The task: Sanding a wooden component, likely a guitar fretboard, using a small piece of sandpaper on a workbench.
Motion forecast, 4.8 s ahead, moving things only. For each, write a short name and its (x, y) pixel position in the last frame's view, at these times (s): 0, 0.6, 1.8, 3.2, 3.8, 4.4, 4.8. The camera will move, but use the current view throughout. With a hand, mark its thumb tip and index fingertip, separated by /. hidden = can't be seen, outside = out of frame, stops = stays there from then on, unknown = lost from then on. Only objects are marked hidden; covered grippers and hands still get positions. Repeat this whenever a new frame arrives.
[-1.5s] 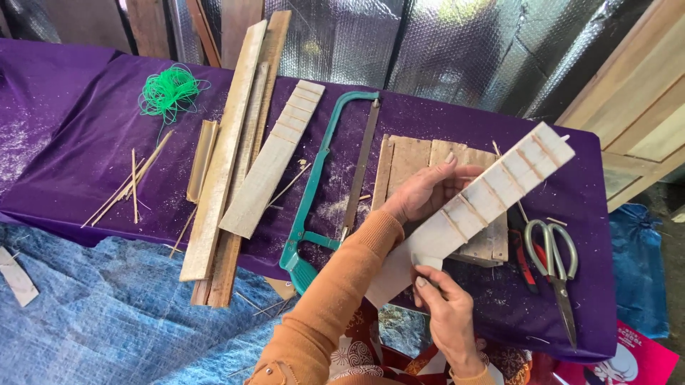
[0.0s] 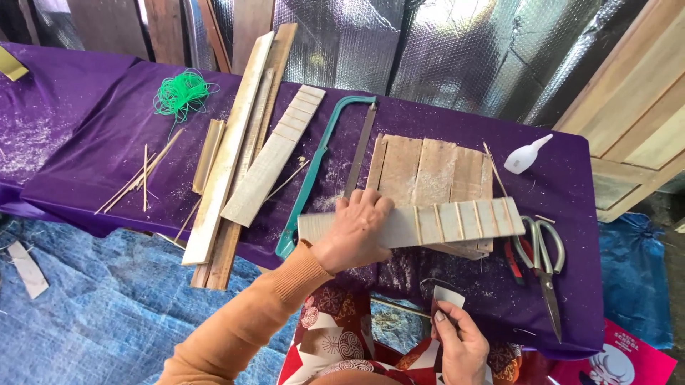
wooden fretboard with raised frets: (411, 227) (422, 213) stops
small white sandpaper piece: (447, 299) (478, 257) (440, 220) (467, 195) (459, 206) (459, 217) (461, 229)
left hand: (382, 253)/(390, 210) (402, 232)/(404, 191) (403, 233)/(405, 190) (404, 233)/(406, 188) (400, 230)/(405, 189) (402, 235)/(405, 191) (404, 235)/(406, 189)
right hand: (438, 315)/(438, 303) (468, 283)/(465, 261) (447, 238)/(433, 237) (471, 208)/(455, 207) (464, 224)/(447, 224) (472, 235)/(453, 237) (471, 244)/(455, 244)

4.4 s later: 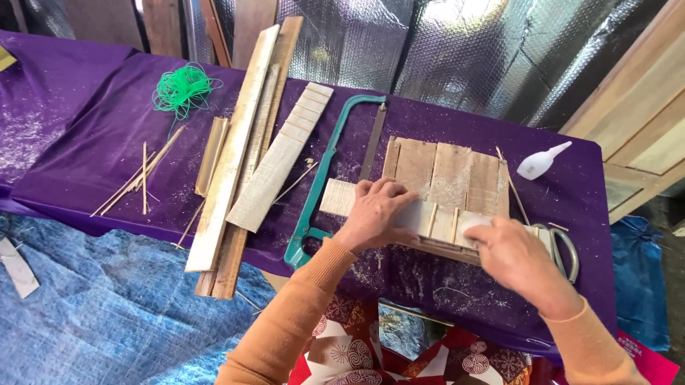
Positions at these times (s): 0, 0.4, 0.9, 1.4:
small white sandpaper piece: (473, 226) (476, 238) (509, 224) (497, 242)
right hand: (488, 245)/(466, 245) (486, 255)/(469, 254) (505, 240)/(491, 237) (506, 263)/(488, 253)

